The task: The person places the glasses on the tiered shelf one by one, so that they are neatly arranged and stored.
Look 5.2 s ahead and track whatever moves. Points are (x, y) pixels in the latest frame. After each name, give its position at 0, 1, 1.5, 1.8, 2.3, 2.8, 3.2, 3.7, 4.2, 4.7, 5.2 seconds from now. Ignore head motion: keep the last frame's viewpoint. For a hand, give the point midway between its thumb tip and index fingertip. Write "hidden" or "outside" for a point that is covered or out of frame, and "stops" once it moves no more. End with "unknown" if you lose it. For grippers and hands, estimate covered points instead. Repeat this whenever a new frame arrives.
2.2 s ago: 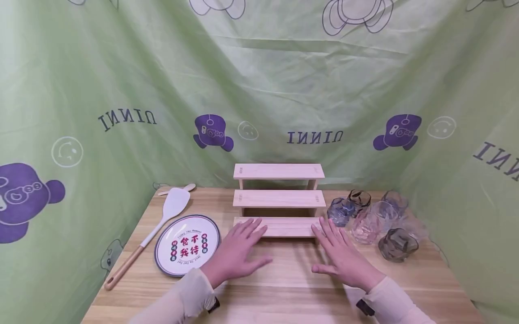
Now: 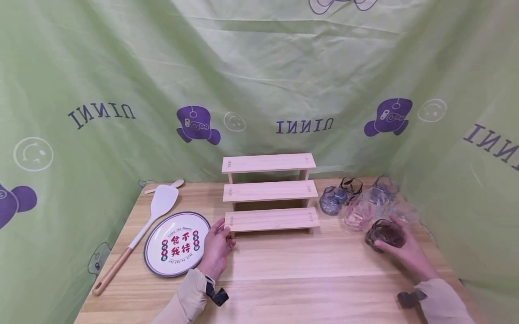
dark gray faceted glass: (384, 235) (322, 178) (237, 150) stops
pink faceted glass: (357, 215) (357, 215) (357, 215) (357, 215) (357, 215) (357, 215) (357, 215) (356, 215) (353, 220) (352, 224) (354, 229)
right hand: (388, 228) (318, 172) (232, 143) (229, 145) (231, 146) (279, 154) (356, 187) (359, 206) (356, 212) (358, 213) (356, 216)

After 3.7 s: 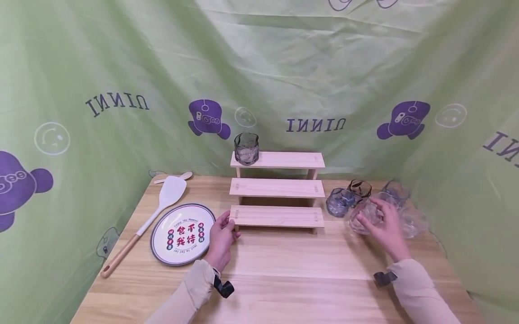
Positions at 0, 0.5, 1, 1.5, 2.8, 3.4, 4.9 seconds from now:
pink faceted glass: (364, 218) (360, 222) (359, 227) (361, 232) (357, 230) (319, 176) (277, 149)
right hand: (367, 209) (364, 214) (365, 216) (364, 219) (358, 225) (317, 168) (344, 172)

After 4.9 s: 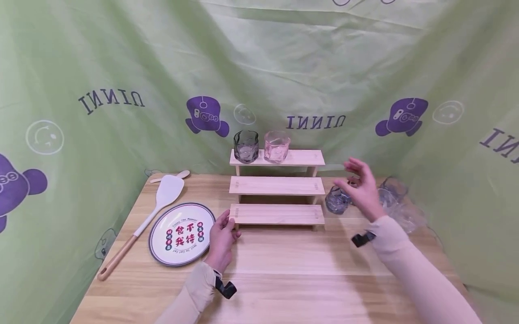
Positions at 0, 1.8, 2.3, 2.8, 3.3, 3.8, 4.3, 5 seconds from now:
clear faceted glass: (410, 219) (398, 229) (398, 230) (398, 232) (391, 227) (347, 171) (313, 146) (308, 146)
right hand: (345, 170) (404, 222) unknown

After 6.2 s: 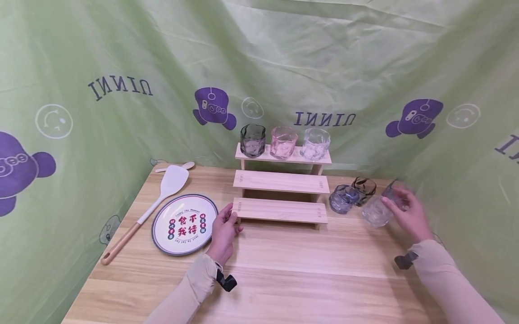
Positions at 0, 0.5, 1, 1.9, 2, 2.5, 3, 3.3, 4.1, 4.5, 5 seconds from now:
clear faceted glass: (377, 212) (378, 219) (379, 223) (376, 224) (376, 223) (363, 218) (279, 181) (255, 174) stops
right hand: (392, 196) (385, 202) (384, 211) (380, 218) (380, 218) (362, 212) (277, 175) (253, 170) (255, 170) (262, 173) (334, 179)

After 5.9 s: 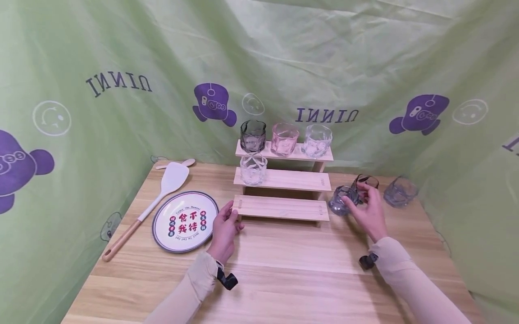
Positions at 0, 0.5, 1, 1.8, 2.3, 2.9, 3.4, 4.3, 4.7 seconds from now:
blue faceted glass: (343, 200) (344, 202) (346, 207) (348, 212) (349, 213) (351, 203) (295, 175) (284, 170) (284, 171)
right hand: (352, 192) (346, 191) (346, 197) (349, 205) (349, 209) (347, 197) (292, 171) (294, 174) (338, 172)

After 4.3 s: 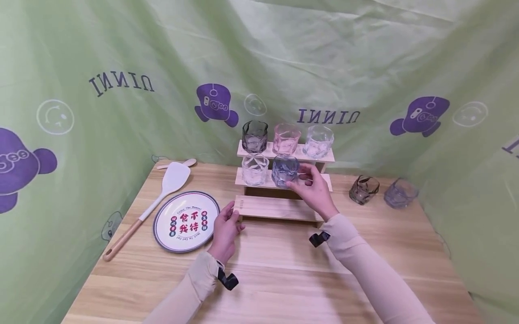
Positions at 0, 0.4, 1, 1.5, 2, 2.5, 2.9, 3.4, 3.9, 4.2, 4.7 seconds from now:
brown faceted glass: (364, 190) (364, 190) (361, 190) (358, 199) (356, 202) (356, 204) (356, 207) (356, 207) (356, 204) (351, 186) (324, 175)
right hand: (295, 175) (340, 173) (359, 182) (358, 190) (355, 194) (358, 199) (357, 203) (355, 206) (354, 198) (348, 179) (323, 172)

